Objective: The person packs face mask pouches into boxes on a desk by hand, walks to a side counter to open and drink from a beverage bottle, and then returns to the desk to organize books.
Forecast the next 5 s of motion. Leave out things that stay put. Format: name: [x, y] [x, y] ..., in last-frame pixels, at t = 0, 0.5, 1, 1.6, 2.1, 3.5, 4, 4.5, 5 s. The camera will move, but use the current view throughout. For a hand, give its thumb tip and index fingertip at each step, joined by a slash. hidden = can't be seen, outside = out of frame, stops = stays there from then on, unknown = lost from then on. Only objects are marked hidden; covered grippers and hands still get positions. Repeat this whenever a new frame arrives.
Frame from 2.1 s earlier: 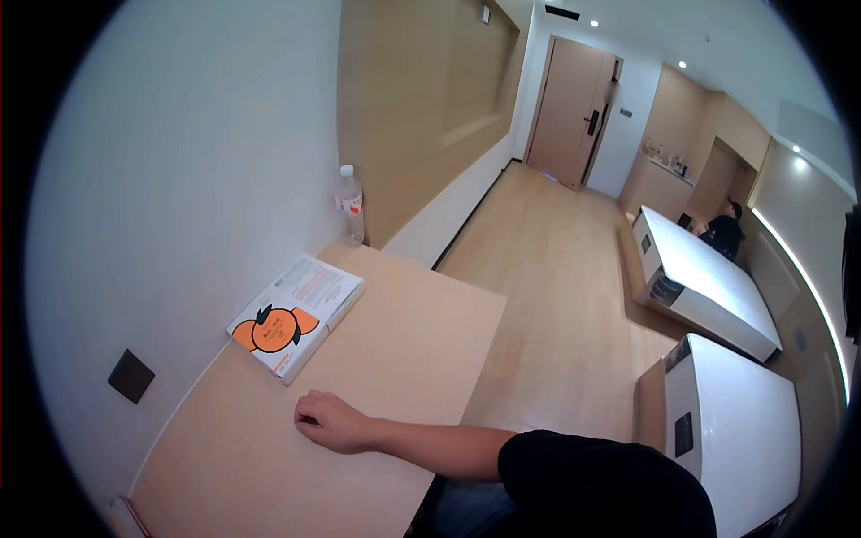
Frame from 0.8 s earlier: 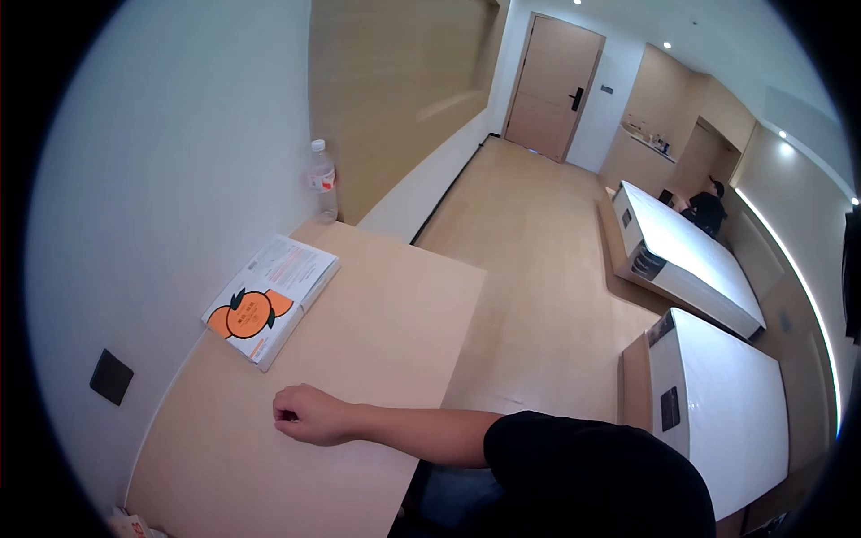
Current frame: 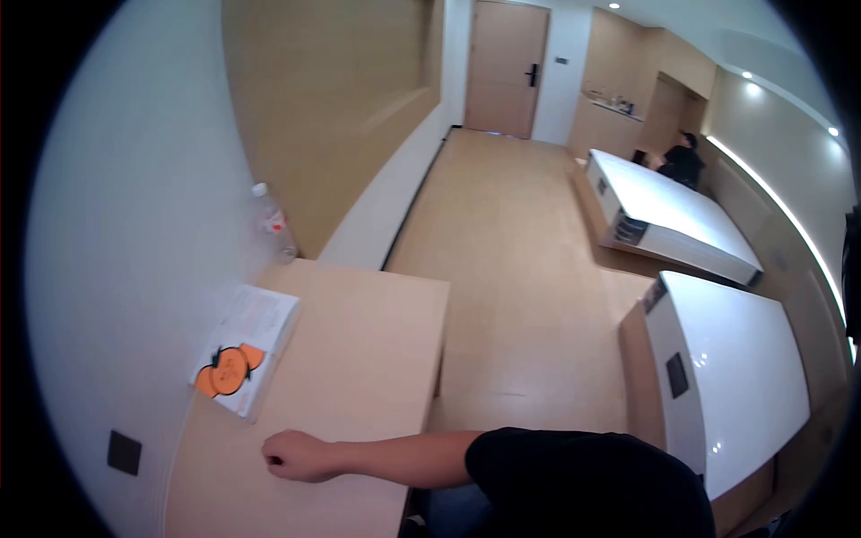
yellow paperback book: hidden [179, 533] [179, 533] [179, 533] [179, 533] [179, 533] [179, 533] [184, 518] [183, 507]
cream book with large red Chinese characters: hidden [181, 491] [181, 491] [181, 491] [202, 482] [225, 499] [263, 531] outside [253, 533]

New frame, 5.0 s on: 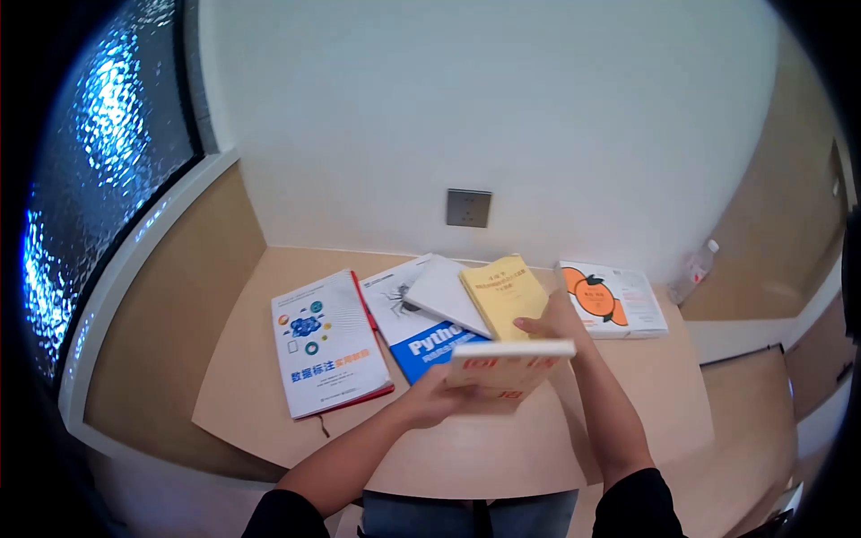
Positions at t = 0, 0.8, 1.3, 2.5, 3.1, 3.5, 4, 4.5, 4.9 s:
plain white book: [444, 293] [444, 293] [444, 293] [444, 293] [451, 297] [478, 309] [543, 330] [526, 365] [542, 373]
yellow paperback book: [509, 299] [562, 322] [550, 330] [533, 353] [512, 387] [532, 360] [541, 343] [543, 365] [532, 375]
cream book with large red Chinese characters: [504, 374] [540, 416] [541, 408] [533, 385] [536, 413] [534, 386] [526, 379] [536, 395] [542, 401]
left hand: [482, 390]/[489, 372] [508, 418]/[517, 396] [502, 413]/[509, 396] [510, 412]/[509, 390] [501, 428]/[518, 392] [508, 410]/[512, 385] [503, 403]/[488, 353] [508, 405]/[490, 365] [507, 417]/[502, 385]
right hand: [515, 321]/[541, 300] [560, 361]/[560, 357] [555, 368]/[554, 365] [577, 350]/[527, 348] [465, 295]/[485, 273] [485, 306]/[510, 295] [570, 365]/[556, 343] [539, 413]/[531, 370] [562, 317]/[530, 345]

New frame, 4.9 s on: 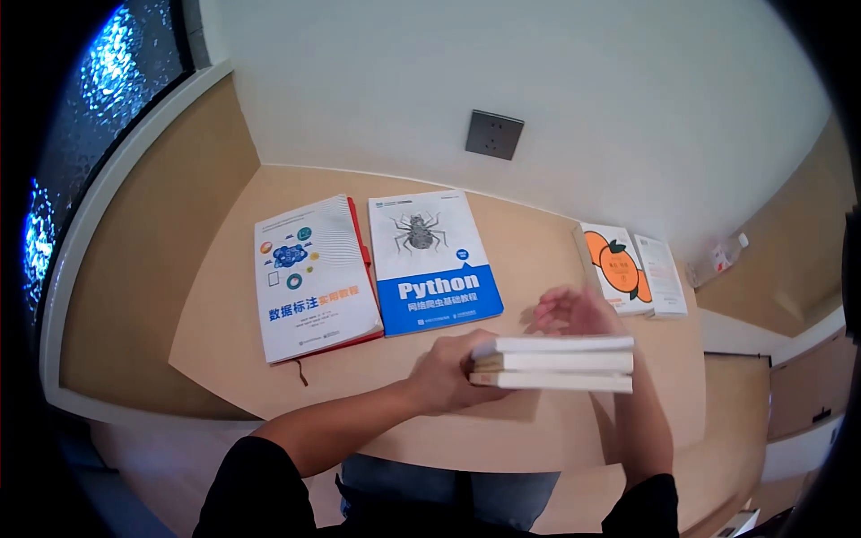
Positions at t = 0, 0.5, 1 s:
blue and white Python book: [433, 261] [425, 258] [471, 276]
plain white book: [558, 346] [548, 384] [554, 380]
yellow paperback book: [558, 363] [565, 418] [567, 409]
cream book with large red Chinese characters: [554, 382] [563, 439] [561, 430]
left hand: [509, 389]/[509, 351] [499, 415]/[517, 373] [502, 413]/[517, 371]
right hand: [588, 281]/[545, 305] [442, 286]/[485, 261] [505, 288]/[516, 271]

